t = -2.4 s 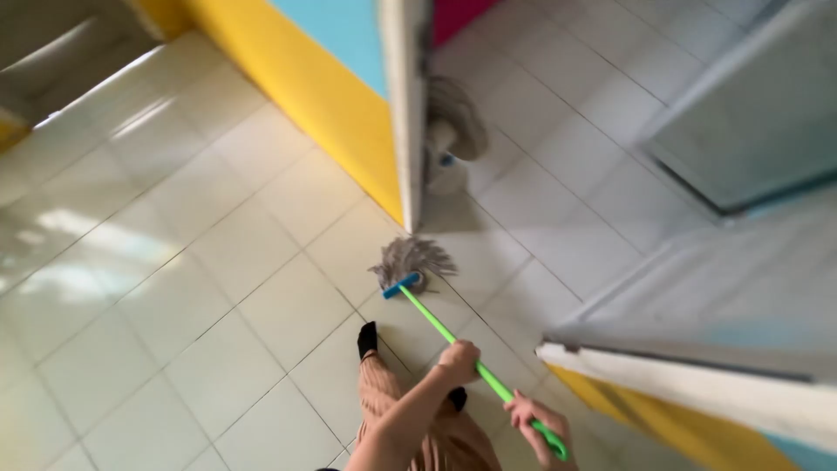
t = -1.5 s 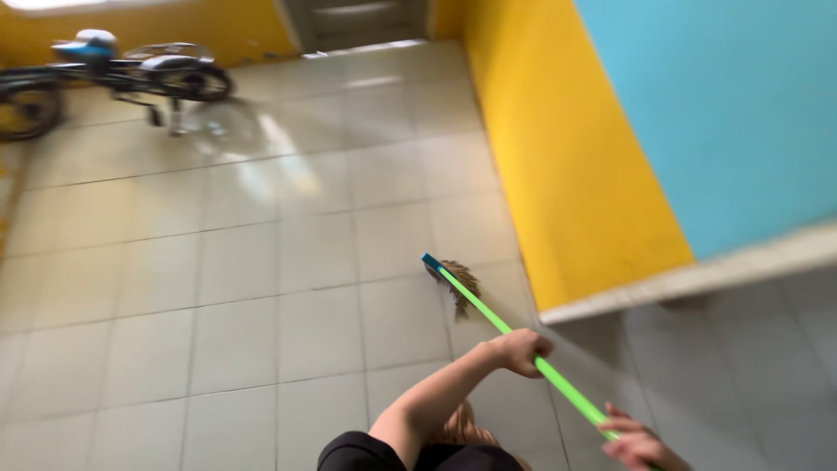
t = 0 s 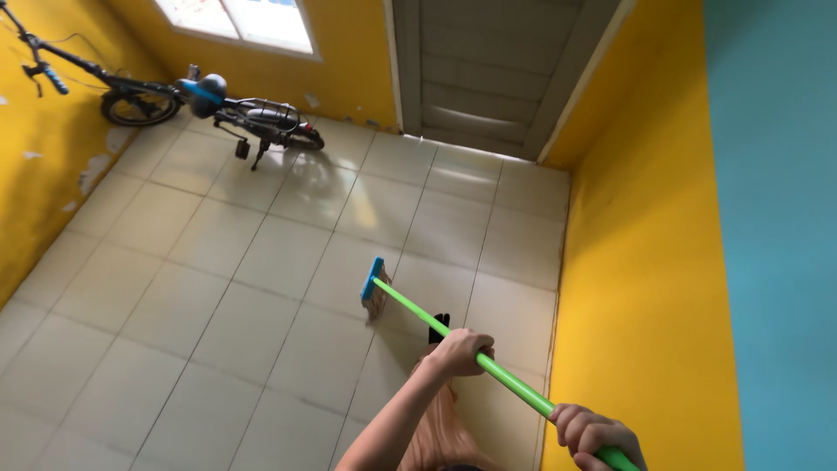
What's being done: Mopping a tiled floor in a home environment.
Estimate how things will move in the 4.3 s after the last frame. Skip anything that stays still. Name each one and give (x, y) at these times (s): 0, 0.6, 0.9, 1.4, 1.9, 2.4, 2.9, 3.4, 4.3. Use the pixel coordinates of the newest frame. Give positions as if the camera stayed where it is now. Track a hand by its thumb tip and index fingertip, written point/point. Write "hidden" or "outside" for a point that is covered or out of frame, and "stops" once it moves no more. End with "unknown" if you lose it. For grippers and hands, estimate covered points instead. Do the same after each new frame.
string mop with green handle: (429, 321) (423, 169) (429, 147) (427, 169) (371, 193) (294, 300) (239, 437) outside outside
left hand: (489, 354)/(481, 356) (465, 219)/(459, 218) (477, 194)/(463, 196) (474, 205)/(464, 206) (430, 187)/(427, 191) (339, 256)/(338, 255) (272, 361)/(272, 363) (196, 454)/(202, 458) outside
right hand: (578, 459)/(595, 460) (519, 251)/(534, 261) (489, 197)/(495, 206) (480, 190)/(486, 191) (461, 157)/(473, 150) (364, 204)/(366, 191) (269, 312)/(269, 296) (162, 423)/(153, 409) outside

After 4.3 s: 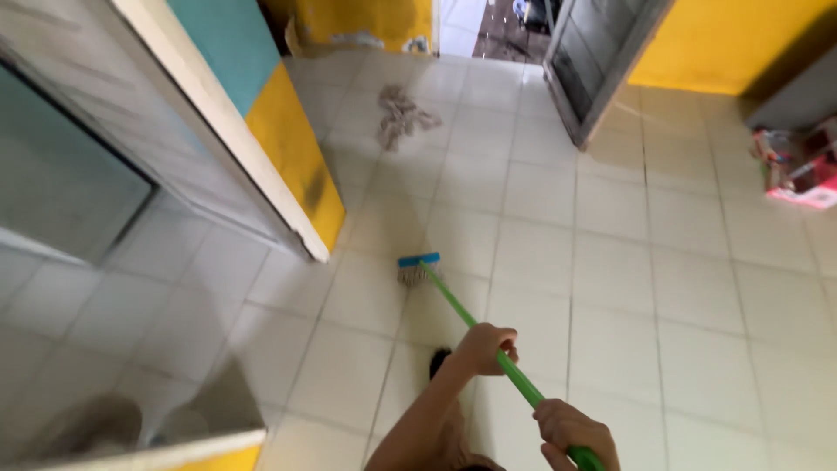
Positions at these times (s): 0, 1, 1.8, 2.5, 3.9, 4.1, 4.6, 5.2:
string mop with green handle: (462, 311) (415, 85) (507, 99) (538, 39) (596, 23) outside outside outside
left hand: (511, 355)/(503, 355) (455, 139)/(452, 135) (525, 153)/(516, 159) (551, 92)/(540, 97) (602, 65)/(594, 66) (588, 45)/(586, 45) (575, 35)/(573, 33) (586, 18)/(584, 19)
right hand: (540, 444)/(566, 454) (439, 126)/(452, 131) (512, 146)/(512, 148) (538, 73)/(537, 76) (602, 59)/(606, 57) outside (576, 13)/(579, 14) outside

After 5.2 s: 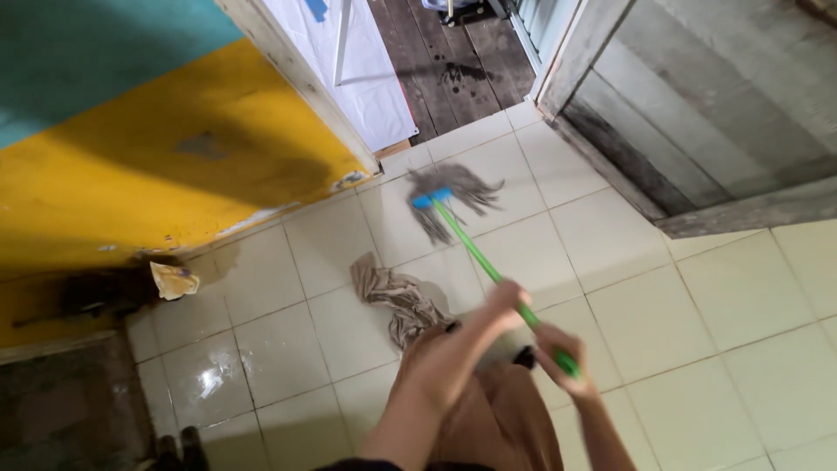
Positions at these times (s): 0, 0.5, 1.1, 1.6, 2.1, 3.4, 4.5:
string mop with green handle: (473, 250) (438, 259) (462, 319) (350, 287) (519, 398) (459, 376) (475, 305)
left hand: (520, 312)/(517, 312) (489, 323)/(484, 325) (533, 379)/(524, 382) (418, 338)/(406, 336) outside outside (547, 384)/(540, 382)
right hand: (538, 352)/(536, 342) (497, 361)/(505, 359) (573, 406)/(559, 408) (411, 371)/(410, 366) outside outside (558, 409)/(557, 394)

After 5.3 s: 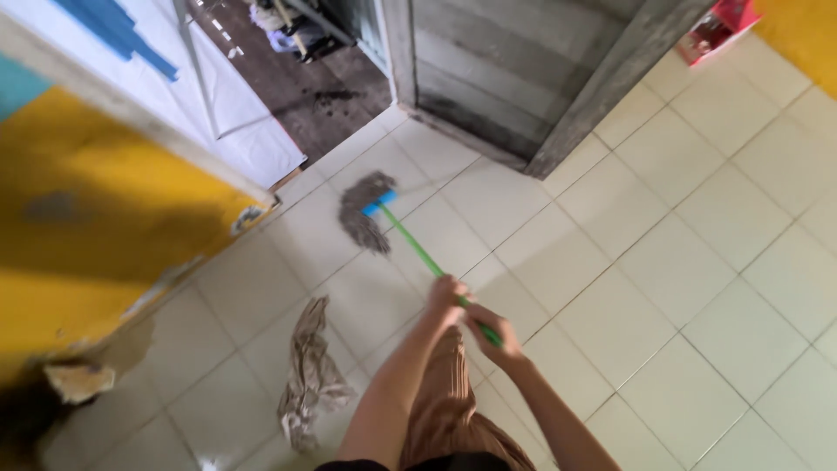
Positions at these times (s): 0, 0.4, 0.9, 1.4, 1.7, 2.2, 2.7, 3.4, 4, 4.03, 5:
string mop with green handle: (415, 243) (454, 245) (480, 267) (388, 281) (419, 279) (531, 298) (410, 365) (381, 387) (493, 353) (491, 359) (319, 467)
left hand: (470, 302)/(466, 306) (526, 301)/(522, 305) (572, 302)/(568, 307) (455, 281)/(448, 287) (501, 290)/(497, 300) (606, 335)/(600, 336) (489, 357)/(482, 356) (469, 358)/(465, 365) (575, 376)/(570, 372) (573, 375)/(566, 371) (411, 436)/(404, 437)
right hand: (470, 324)/(468, 316) (537, 325)/(537, 314) (587, 311)/(582, 311) (457, 302)/(456, 303) (512, 319)/(507, 315) (630, 345)/(627, 343) (494, 389)/(489, 384) (490, 418)/(478, 411) (579, 420)/(576, 410) (579, 417)/(574, 407) outside

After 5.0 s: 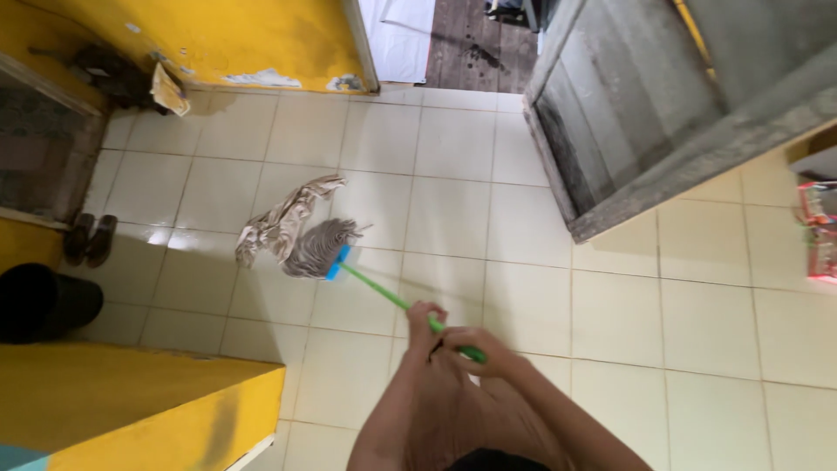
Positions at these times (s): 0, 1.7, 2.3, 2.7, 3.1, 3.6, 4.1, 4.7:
string mop with green handle: (382, 290) (385, 223) (461, 108) (509, 70) (439, 20) (334, 27) outside outside
left hand: (448, 305)/(444, 303) (437, 221)/(428, 227) (503, 144)/(499, 141) (525, 120)/(527, 119) (503, 66)/(494, 61) (398, 74)/(389, 69) (491, 11)/(482, 11) outside
right hand: (455, 345)/(456, 341) (441, 225)/(444, 225) (500, 143)/(499, 139) (506, 102)/(511, 98) (499, 25)/(495, 20) (397, 44)/(398, 41) outside (581, 12)/(578, 11)

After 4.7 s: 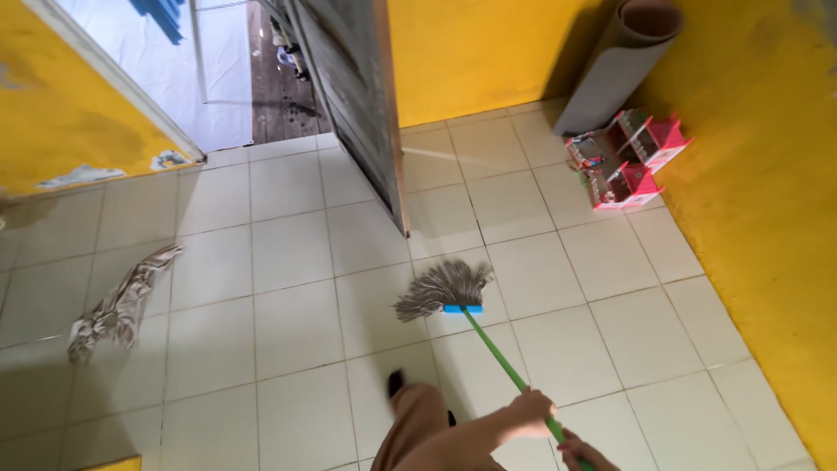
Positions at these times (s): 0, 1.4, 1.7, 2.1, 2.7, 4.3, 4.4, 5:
string mop with green handle: (496, 352) (449, 115) (442, 116) (444, 79) (500, 99) (396, 76) (394, 83) (422, 67)
left hand: (562, 428)/(546, 429) (479, 162)/(477, 154) (463, 164)/(461, 150) (472, 111)/(469, 109) (544, 122)/(535, 122) (438, 122)/(429, 127) (440, 119)/(432, 124) (452, 106)/(445, 113)
right hand: (563, 449)/(560, 449) (488, 153)/(486, 150) (477, 138)/(473, 131) (497, 100)/(495, 96) (537, 115)/(536, 112) (418, 87)/(419, 87) (420, 80)/(421, 80) (427, 72)/(429, 72)

